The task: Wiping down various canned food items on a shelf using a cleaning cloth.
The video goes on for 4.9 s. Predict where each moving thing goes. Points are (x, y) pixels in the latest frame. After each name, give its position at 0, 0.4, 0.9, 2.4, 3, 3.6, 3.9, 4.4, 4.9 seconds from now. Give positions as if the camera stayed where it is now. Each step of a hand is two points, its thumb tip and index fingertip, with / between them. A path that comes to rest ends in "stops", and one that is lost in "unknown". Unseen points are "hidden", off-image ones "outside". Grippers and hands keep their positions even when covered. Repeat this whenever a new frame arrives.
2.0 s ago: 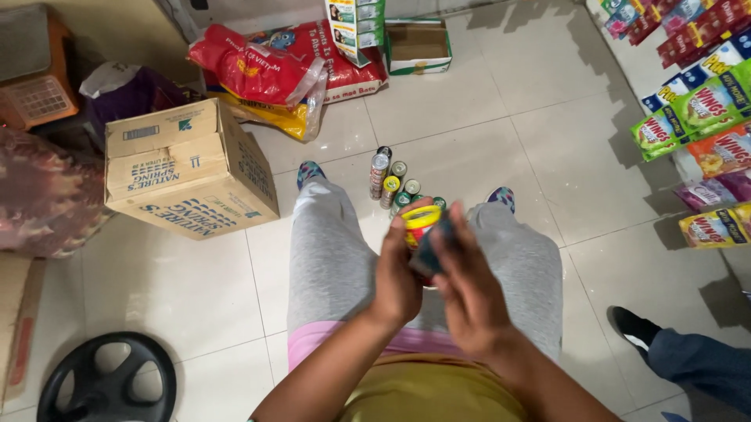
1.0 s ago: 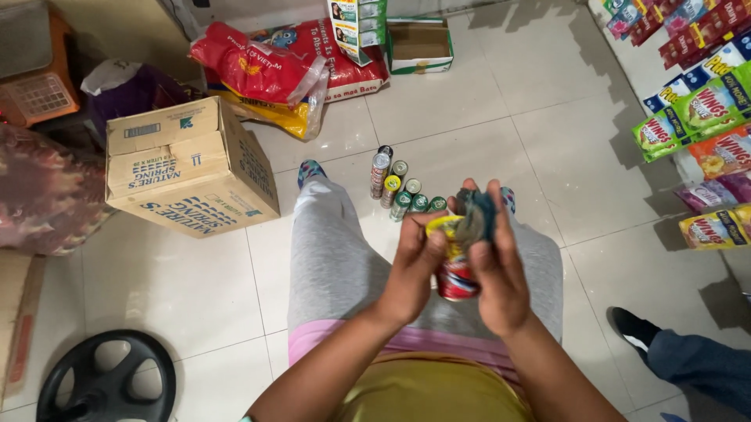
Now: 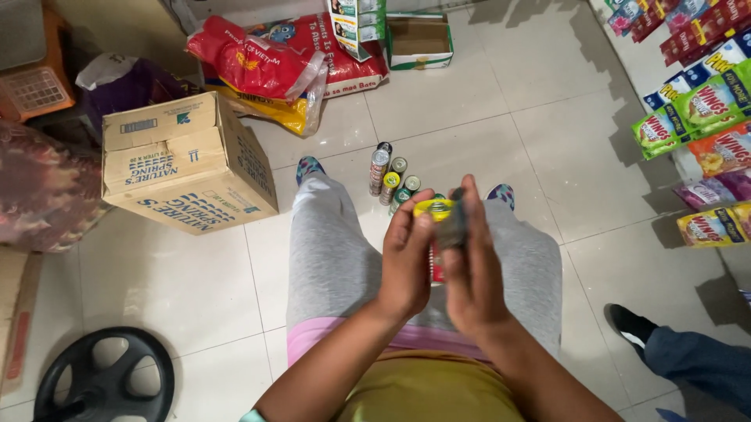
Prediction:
red Mega sardine can with yellow lid: (435, 237) (438, 231) (426, 221) (462, 242) (451, 243) (435, 231) (445, 251) (458, 241) (437, 225)
dark teal and gray cleaning cloth: (452, 223) (461, 220) (424, 250) (488, 207) (472, 232) (442, 244) (471, 225) (484, 214) (444, 254)
left hand: (422, 216)/(432, 195) (410, 214)/(445, 203) (394, 196)/(420, 189) (456, 226)/(462, 194) (432, 219)/(452, 206) (408, 212)/(445, 206) (437, 222)/(445, 214) (443, 227)/(458, 200) (406, 210)/(444, 193)
right hand: (458, 248)/(480, 190) (448, 249)/(476, 191) (427, 277)/(434, 229) (489, 235)/(498, 178) (465, 254)/(473, 206) (438, 267)/(437, 223) (471, 247)/(488, 194) (483, 235)/(485, 175) (441, 272)/(448, 224)

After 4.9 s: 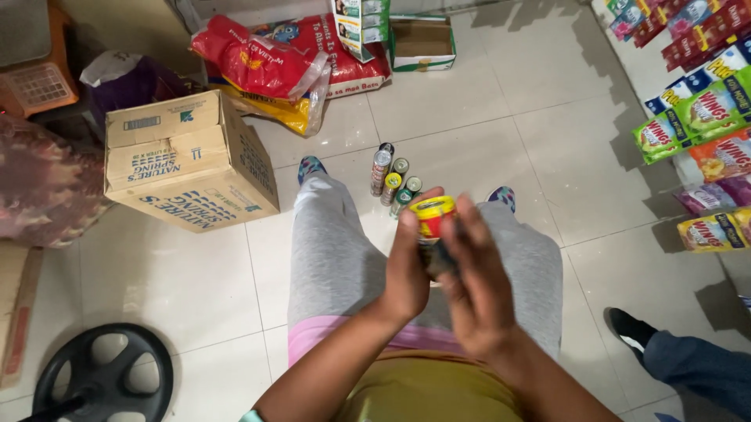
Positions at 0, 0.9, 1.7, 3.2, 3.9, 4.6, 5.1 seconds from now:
red Mega sardine can with yellow lid: (433, 229) (452, 238) (503, 205) outside outside hidden hidden
dark teal and gray cleaning cloth: (439, 257) (528, 240) (604, 248) outside outside outside hidden
left hand: (402, 214)/(440, 196) (454, 262)/(456, 202) (494, 191)/(508, 154) outside outside unknown
right hand: (437, 275)/(443, 227) (537, 245)/(539, 213) (610, 238)/(591, 210) outside outside unknown

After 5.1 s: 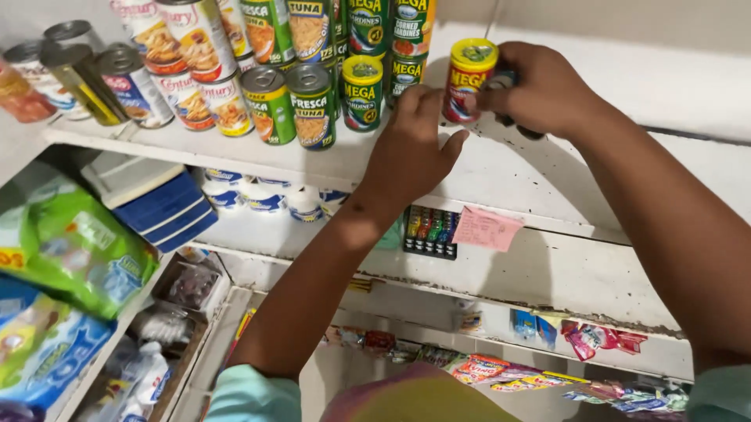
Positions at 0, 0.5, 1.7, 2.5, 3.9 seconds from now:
red Mega sardine can with yellow lid: (468, 82) (434, 82) (436, 82) stops
dark teal and gray cleaning cloth: (505, 89) (466, 92) (455, 101) stops
left hand: (461, 137)/(444, 93) (452, 153)/(426, 118) (457, 163)/(429, 118) (460, 164)/(433, 122) (461, 165)/(437, 123)
right hand: (475, 102)/(483, 71) (446, 103)/(453, 79) (432, 119)/(451, 93) (435, 118)/(451, 98) (439, 121)/(455, 102)

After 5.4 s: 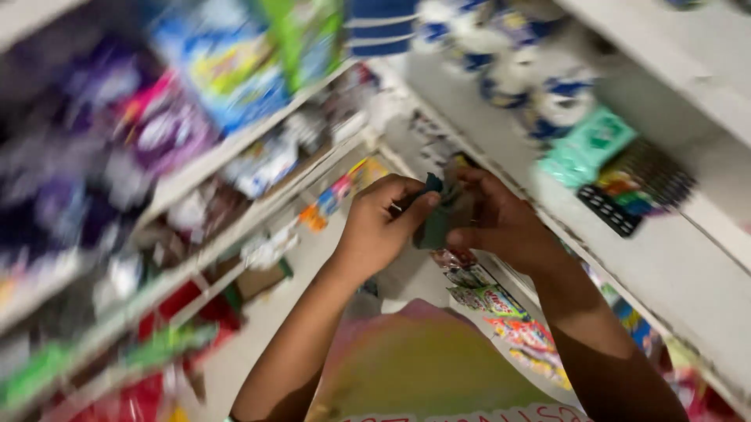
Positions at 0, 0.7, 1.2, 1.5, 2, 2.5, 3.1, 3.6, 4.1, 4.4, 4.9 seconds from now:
red Mega sardine can with yellow lid: hidden outside outside outside outside outside outside (183, 377) (181, 377) (177, 373) (168, 387)
dark teal and gray cleaning cloth: (438, 213) outside outside outside outside outside (229, 374) (210, 356) (201, 352) (195, 354) (191, 349)
left hand: (431, 201)/(425, 197) outside outside outside outside outside (202, 396)/(182, 406) (199, 366)/(183, 380) (197, 370)/(184, 384) (191, 362)/(184, 379) (183, 374)/(177, 394)
right hand: (458, 238)/(451, 178) (337, 407)/(348, 407) outside outside outside outside/(243, 417) (231, 380)/(241, 370) (212, 362)/(221, 351) (203, 360)/(210, 349) (196, 362)/(203, 352) (194, 357)/(200, 345)

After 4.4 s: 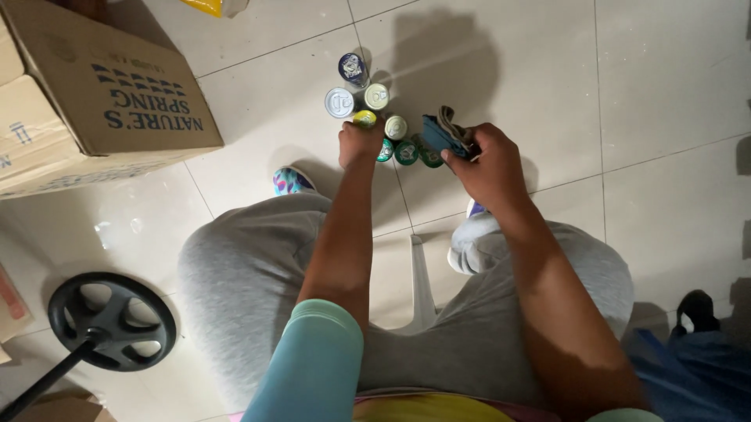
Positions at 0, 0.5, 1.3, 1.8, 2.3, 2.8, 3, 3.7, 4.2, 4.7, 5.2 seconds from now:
red Mega sardine can with yellow lid: (365, 121) (352, 137) outside outside outside outside outside outside outside outside outside
dark teal and gray cleaning cloth: (448, 135) (440, 119) (491, 360) outside outside outside outside outside outside outside outside
left hand: (384, 115)/(355, 128) (373, 130)/(344, 144) (303, 374)/(327, 310) outside/(350, 369) outside/(364, 396) outside outside outside/(399, 417) outside/(404, 420) outside outside/(420, 415)
right hand: (445, 152)/(460, 140) (438, 136)/(457, 122) (495, 376)/(532, 350) outside outside outside outside outside outside outside outside

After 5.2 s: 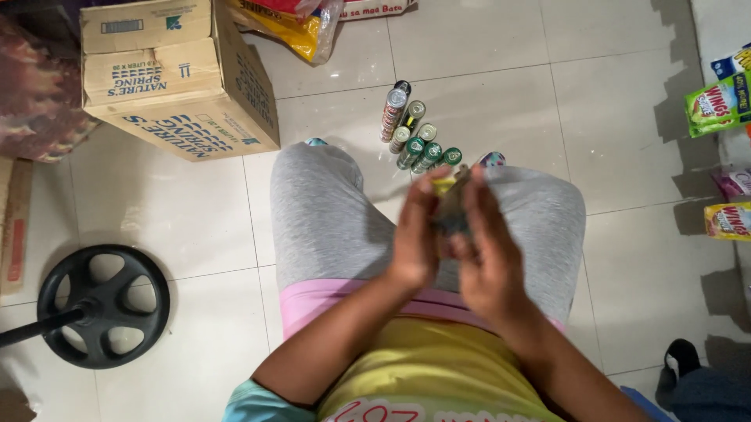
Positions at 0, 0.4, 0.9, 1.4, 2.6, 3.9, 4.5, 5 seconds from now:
red Mega sardine can with yellow lid: (444, 205) (426, 213) (432, 202) (447, 217) (424, 206) (451, 204) (444, 204) (447, 210)
dark teal and gray cleaning cloth: (453, 206) (492, 186) (458, 202) (464, 188) (432, 247) (482, 182) (465, 215) (478, 214)
left hand: (424, 188)/(448, 169) (396, 177)/(428, 171) (394, 173)/(424, 155) (419, 173)/(448, 155) (387, 176)/(424, 175) (434, 165)/(465, 160) (437, 170)/(469, 161) (425, 179)/(458, 176)
right hand: (459, 232)/(473, 181) (493, 209)/(506, 164) (451, 215)/(465, 181) (452, 199)/(467, 172) (425, 263)/(431, 240) (472, 194)/(489, 176) (456, 224)/(473, 204) (463, 224)/(485, 200)

